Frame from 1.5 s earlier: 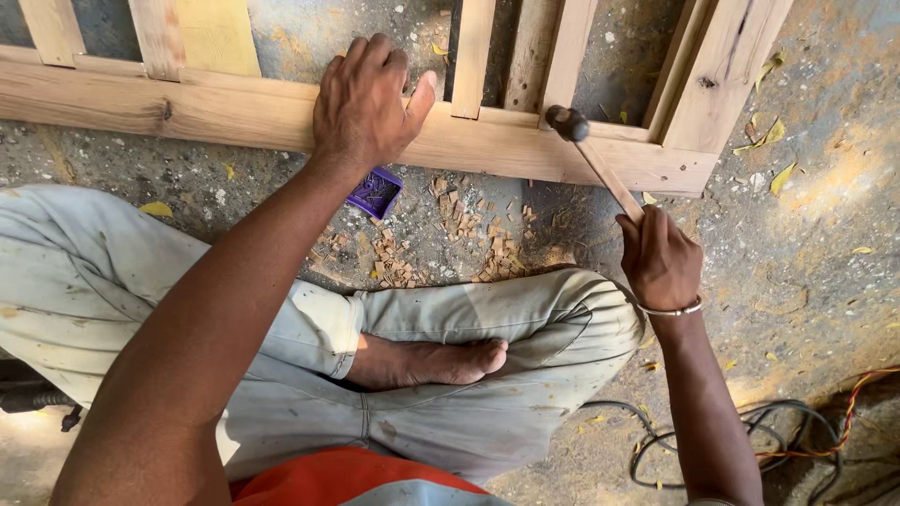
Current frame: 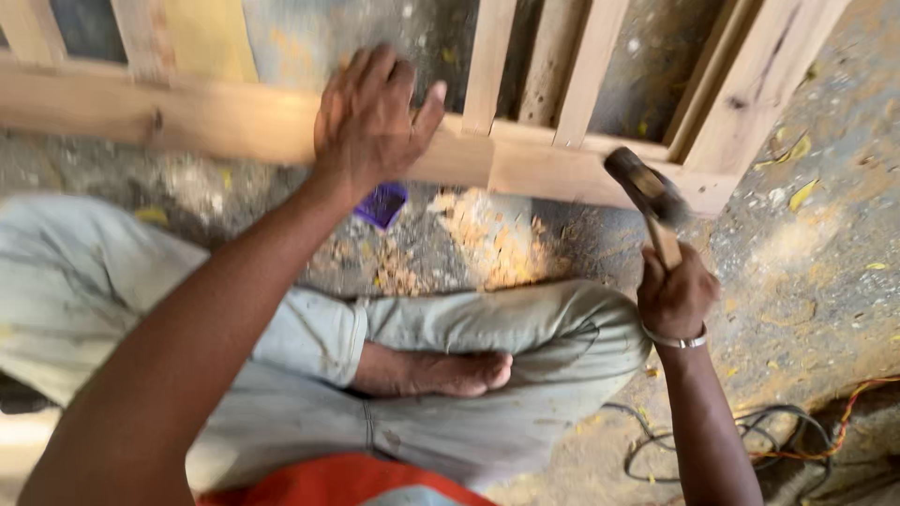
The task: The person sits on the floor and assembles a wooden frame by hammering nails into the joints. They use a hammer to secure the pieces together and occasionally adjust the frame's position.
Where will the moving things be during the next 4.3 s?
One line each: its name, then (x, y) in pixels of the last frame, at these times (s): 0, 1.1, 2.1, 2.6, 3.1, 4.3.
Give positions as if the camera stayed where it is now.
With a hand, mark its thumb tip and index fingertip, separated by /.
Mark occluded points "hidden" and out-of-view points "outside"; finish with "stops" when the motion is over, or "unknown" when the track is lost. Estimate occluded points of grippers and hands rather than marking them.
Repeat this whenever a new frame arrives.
ball-peen hammer with wooden handle: (664, 242) outside (757, 459) (714, 314) (624, 267) (622, 275)
wooden frame with slats: (366, 63) (331, 11) stops
metal file with dark handle: hidden (580, 478) (454, 221) (427, 166) (421, 161) (421, 153)
left hand: (438, 96)/(405, 87) (596, 477)/(612, 480) (417, 241)/(421, 190) (386, 184)/(393, 135) (376, 177)/(387, 128) (373, 169)/(383, 118)
right hand: (640, 244)/(661, 244) outside (705, 468)/(680, 471) (663, 337)/(650, 346) (609, 301)/(625, 300) (608, 290)/(628, 292)

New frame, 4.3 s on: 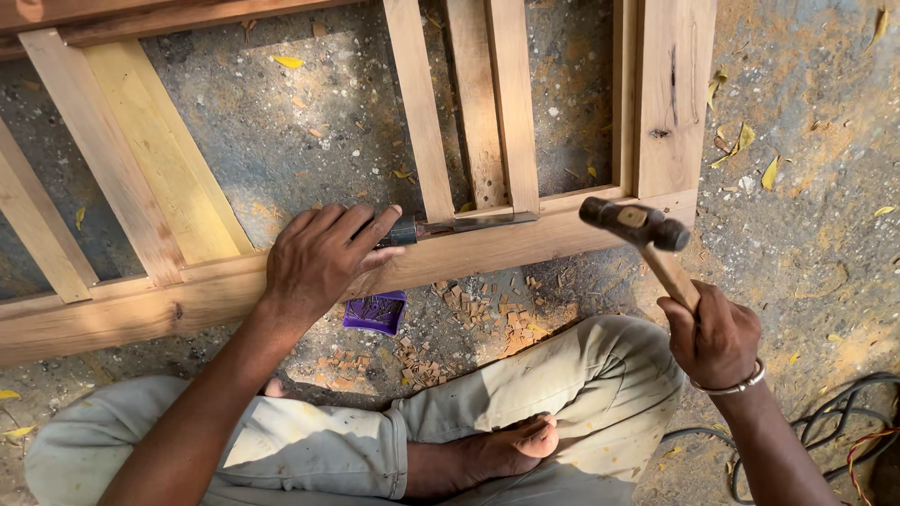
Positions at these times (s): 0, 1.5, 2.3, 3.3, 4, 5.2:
ball-peen hammer with wooden handle: (672, 278) (692, 274) (748, 325) (640, 281) (646, 261) outside
metal file with dark handle: (433, 228) (432, 228) (431, 232) (433, 231) (432, 234) outside
left hand: (393, 257)/(390, 209) (388, 258)/(388, 209) (391, 262)/(388, 214) (392, 260)/(387, 214) (392, 262)/(388, 215) outside
right hand: (663, 299)/(686, 294) (675, 293)/(697, 300) (724, 348)/(713, 365) (635, 313)/(661, 306) (649, 296)/(670, 297) outside

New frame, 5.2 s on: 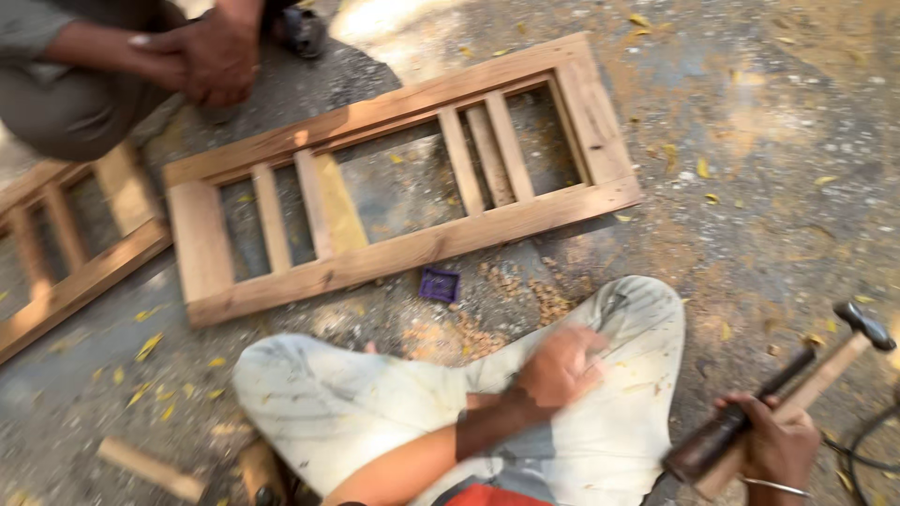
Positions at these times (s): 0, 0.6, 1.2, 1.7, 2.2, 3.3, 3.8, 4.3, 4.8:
ball-peen hammer with wooden handle: (802, 394) (756, 389) hidden hidden hidden (712, 407) stops
wooden frame with slats: (401, 180) (401, 180) (419, 182) (418, 182) (399, 159) (388, 131) (400, 166) (402, 183) (405, 190)
metal file with dark handle: (738, 417) hidden hidden hidden hidden (706, 429) stops
left hand: (596, 370)/(595, 344) (268, 276)/(254, 281) (355, 247)/(378, 248) (345, 247)/(376, 250) (330, 256)/(359, 246) unknown
right hand: (742, 395)/(759, 403) (722, 369)/(747, 381) (362, 159)/(351, 97) (337, 135)/(307, 85) (280, 112)/(233, 67) (414, 260)/(414, 258) (416, 253)/(415, 248) (404, 250)/(420, 241) (393, 260)/(393, 269)

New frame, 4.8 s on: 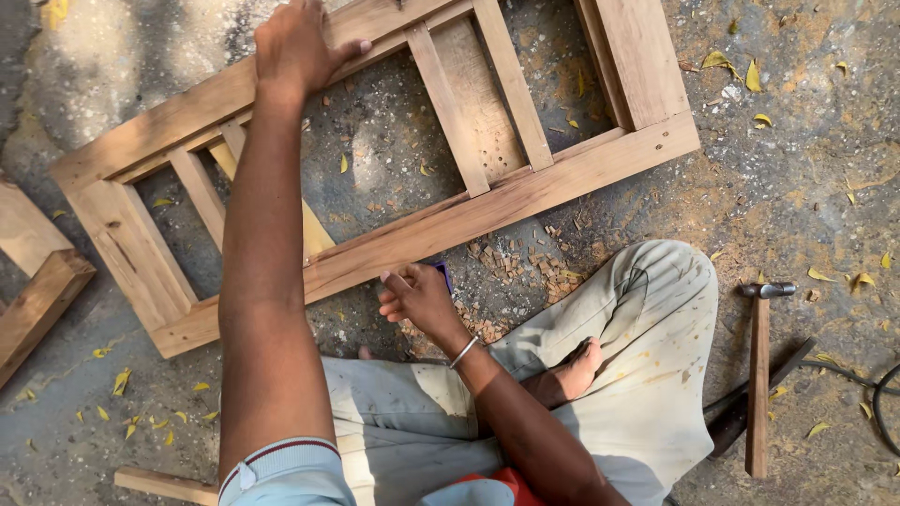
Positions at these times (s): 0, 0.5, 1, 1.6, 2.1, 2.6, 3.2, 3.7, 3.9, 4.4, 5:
ball-peen hammer with wooden handle: (759, 377) (759, 377) (768, 374) (791, 366) (495, 330) (391, 316) (366, 318) (363, 303) (356, 309) (370, 303) (357, 303)
left hand: (371, 46)/(321, 19) (426, 300)/(423, 290) (443, 297)/(446, 299) (352, 297)/(353, 290) (291, 274)/(293, 262) (297, 272)/(300, 266) (305, 271)/(304, 267) (298, 273)/(285, 246) (294, 274)/(279, 247) stops
right hand: (385, 274)/(386, 280) (550, 254)/(558, 262) (756, 375)/(792, 394) (770, 369)/(772, 373) (491, 394)/(494, 382) (408, 371)/(425, 374) (385, 363)/(394, 354) (386, 353)/(394, 338) (380, 356)/(382, 336) (392, 346)/(397, 328) (384, 351)/(390, 332)

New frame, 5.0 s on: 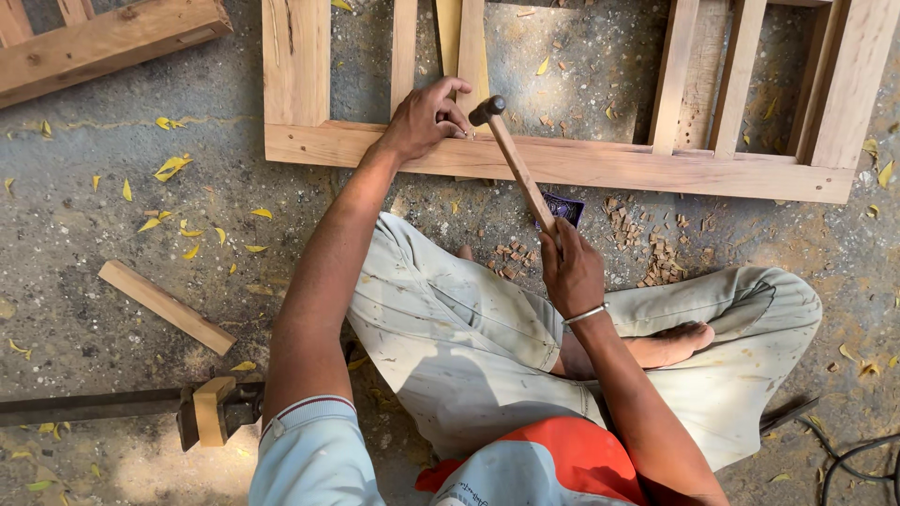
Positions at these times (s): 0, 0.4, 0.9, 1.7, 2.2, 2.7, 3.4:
ball-peen hammer with wooden handle: (526, 183) (524, 182) (528, 178) (540, 176) (574, 219) (572, 222) (543, 172)
yellowish wooden plank: (453, 49) (453, 49) (453, 49) (453, 49) (459, 64) (471, 75) (453, 58)
left hand: (465, 132)/(466, 90) (465, 132)/(466, 90) (464, 131)/(463, 92) (456, 121)/(455, 92) (466, 96)/(441, 92) (475, 93)/(453, 105) (450, 83)/(463, 49)
right hand: (543, 236)/(556, 220) (539, 235)/(552, 216) (545, 235)/(558, 216) (558, 233)/(571, 217) (591, 274)/(601, 260) (589, 271)/(600, 254) (569, 244)/(582, 210)

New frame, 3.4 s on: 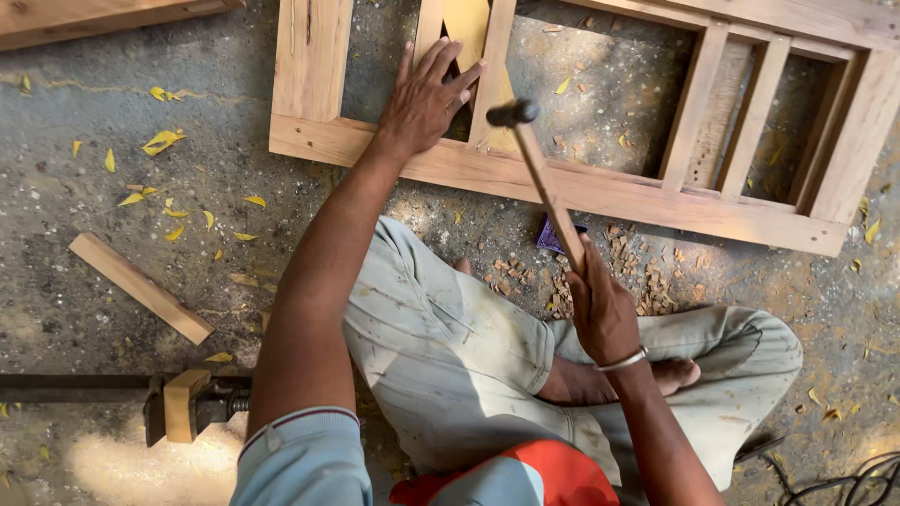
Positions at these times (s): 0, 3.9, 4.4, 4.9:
ball-peen hammer with wooden handle: (551, 200) (568, 225) (549, 222) (563, 219)
right hand: (569, 275)/(586, 243) (564, 267)/(574, 260) (558, 265)/(568, 264) (566, 264)/(575, 259)

